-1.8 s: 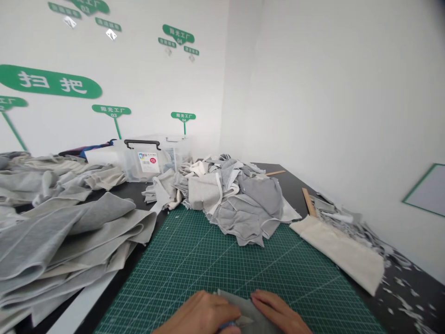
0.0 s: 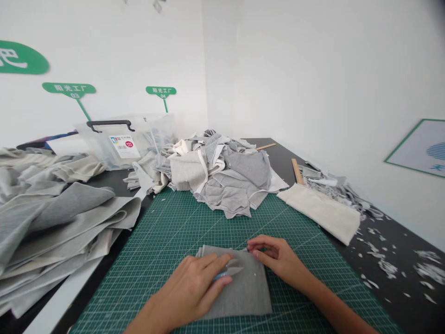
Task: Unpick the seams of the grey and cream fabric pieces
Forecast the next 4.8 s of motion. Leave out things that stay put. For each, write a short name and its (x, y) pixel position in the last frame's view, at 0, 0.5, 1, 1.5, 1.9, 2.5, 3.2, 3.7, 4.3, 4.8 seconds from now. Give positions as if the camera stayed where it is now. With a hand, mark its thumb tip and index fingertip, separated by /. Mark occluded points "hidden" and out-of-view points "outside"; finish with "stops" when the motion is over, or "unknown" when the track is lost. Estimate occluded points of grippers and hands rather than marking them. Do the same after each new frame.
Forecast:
folded dark grey fabric piece: (238, 286) (238, 286) (235, 285) (231, 291) (233, 292) (222, 291) (205, 292) outside outside outside
blue-handled thread snips: (228, 272) (226, 268) (227, 270) (229, 277) (228, 287) (201, 254) (180, 229) (185, 231) (184, 233) (189, 230)
left hand: (226, 280)/(234, 262) (225, 279)/(231, 267) (225, 281)/(232, 266) (226, 286)/(233, 273) (228, 292)/(236, 275) (213, 268)/(220, 260) (184, 230)/(187, 224) (186, 236)/(188, 233) (184, 237)/(188, 233) (189, 233)/(194, 231)
right hand: (254, 252)/(248, 246) (254, 251)/(249, 244) (254, 244)/(248, 241) (251, 257)/(241, 255) (252, 250)/(245, 251) (252, 250)/(246, 246) (231, 290)/(199, 281) outside outside (202, 168)/(206, 158)

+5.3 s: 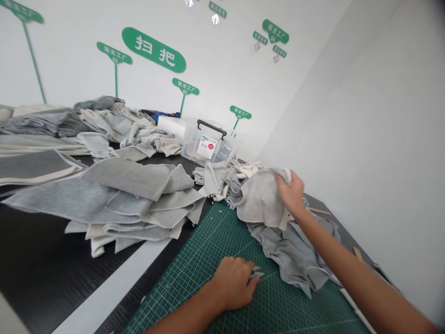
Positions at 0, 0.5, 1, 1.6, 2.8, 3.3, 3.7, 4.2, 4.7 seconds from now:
light grey fabric piece with cream edge: (263, 198) (211, 224) (202, 250) stops
blue-handled thread snips: (254, 273) (262, 297) (284, 332) (226, 229) (212, 217) (212, 218) (217, 220) (216, 225) (216, 225)
left hand: (260, 278)/(255, 275) (265, 309)/(257, 299) outside/(281, 324) (233, 232)/(230, 229) (217, 221)/(214, 214) (216, 223)/(214, 216) (221, 228)/(215, 218) (221, 233)/(215, 222) (221, 230)/(215, 222)
right hand: (276, 173)/(278, 172) (258, 152)/(251, 153) (240, 226)/(239, 211) (264, 271)/(261, 253) (215, 238)/(216, 229) (238, 233)/(235, 237) outside outside outside

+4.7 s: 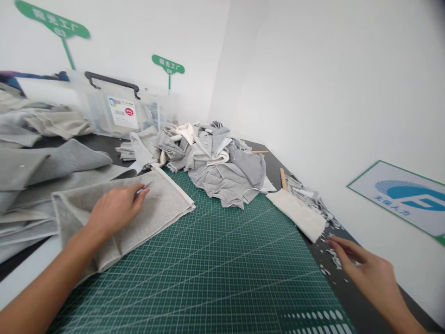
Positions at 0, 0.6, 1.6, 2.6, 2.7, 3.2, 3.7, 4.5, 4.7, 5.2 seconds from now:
left hand: (148, 192)/(144, 188) (146, 188)/(145, 184) (153, 193)/(153, 191) stops
right hand: (332, 248)/(331, 242) (219, 242)/(210, 239) (216, 240)/(210, 241) (216, 239)/(209, 238) (216, 239)/(209, 239) (216, 239)/(209, 239) (217, 239)/(209, 237) stops

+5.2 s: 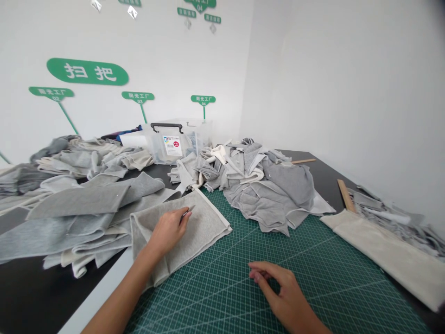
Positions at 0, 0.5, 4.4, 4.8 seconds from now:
right hand: (256, 272)/(249, 266) (256, 273)/(249, 265) (251, 260)/(242, 252) (251, 260)/(242, 252)

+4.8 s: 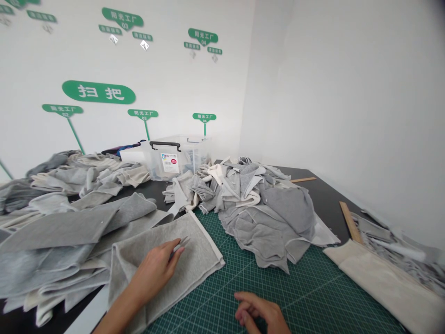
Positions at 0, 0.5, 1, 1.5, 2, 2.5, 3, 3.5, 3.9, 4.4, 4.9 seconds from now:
blue-handled thread snips: (180, 245) (180, 246) (182, 244) (182, 246) (180, 247) (182, 247) (178, 244) (173, 244) (182, 242) (177, 226) (184, 246)
left hand: (183, 249)/(184, 242) (183, 249)/(184, 245) (184, 250)/(186, 243) (185, 251)/(186, 244) (185, 251)/(187, 246) (185, 251)/(186, 245) (181, 248)/(182, 241) (179, 244)/(179, 238) (184, 243)/(185, 239) (180, 230)/(182, 229) (184, 252)/(186, 243)

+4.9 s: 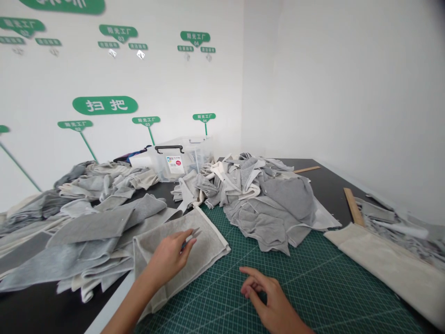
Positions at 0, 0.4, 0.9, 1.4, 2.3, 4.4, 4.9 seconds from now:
blue-handled thread snips: (192, 235) (183, 231) (192, 239) (185, 233) (186, 238) hidden (170, 325)
left hand: (192, 239)/(194, 233) (185, 233)/(186, 228) (194, 240)/(195, 236) (187, 236)/(188, 232) (189, 240)/(189, 235) unknown
right hand: (245, 283)/(238, 270) (245, 283)/(238, 271) (246, 284)/(239, 271) (246, 284)/(238, 270) (246, 285)/(239, 271) (248, 279)/(245, 262) (207, 256)/(222, 229)

